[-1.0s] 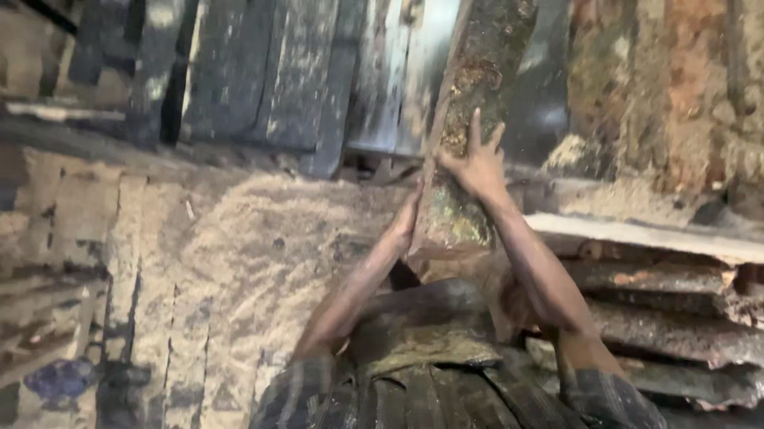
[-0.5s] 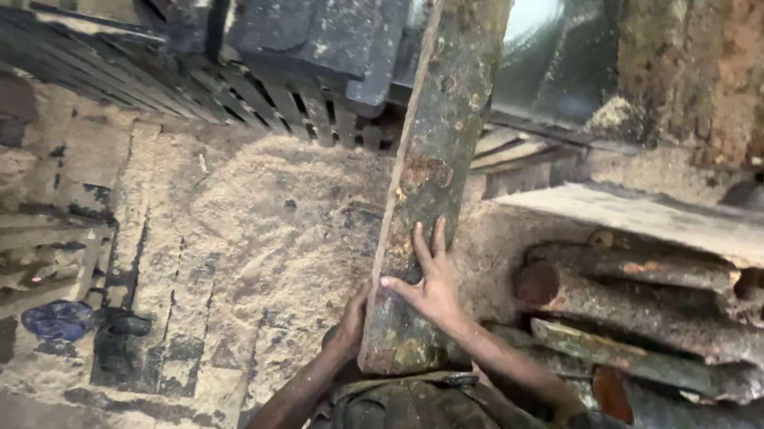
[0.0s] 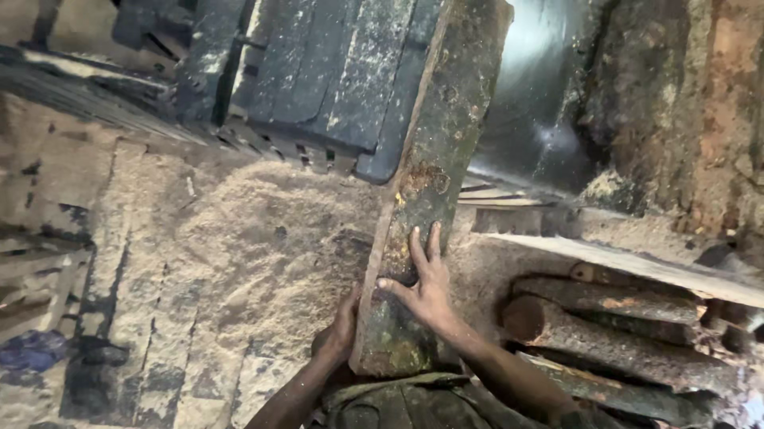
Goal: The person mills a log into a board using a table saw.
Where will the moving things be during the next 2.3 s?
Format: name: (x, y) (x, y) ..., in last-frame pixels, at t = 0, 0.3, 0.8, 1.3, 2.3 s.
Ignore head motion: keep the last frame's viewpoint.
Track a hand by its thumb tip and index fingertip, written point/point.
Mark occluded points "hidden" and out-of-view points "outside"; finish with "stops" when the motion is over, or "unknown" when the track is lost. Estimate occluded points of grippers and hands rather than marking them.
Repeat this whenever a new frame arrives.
bark-covered log with one sawn side: (431, 185) (430, 157) (438, 99) (446, 52) (459, 40)
left hand: (353, 285)/(379, 288) (357, 269)/(376, 272) (392, 262)/(379, 204) (394, 187)/(385, 152) (388, 164)/(389, 139)
right hand: (380, 286)/(418, 228) (382, 266)/(417, 207) (415, 231)/(452, 185) (447, 233)/(456, 172) (474, 187)/(474, 168)

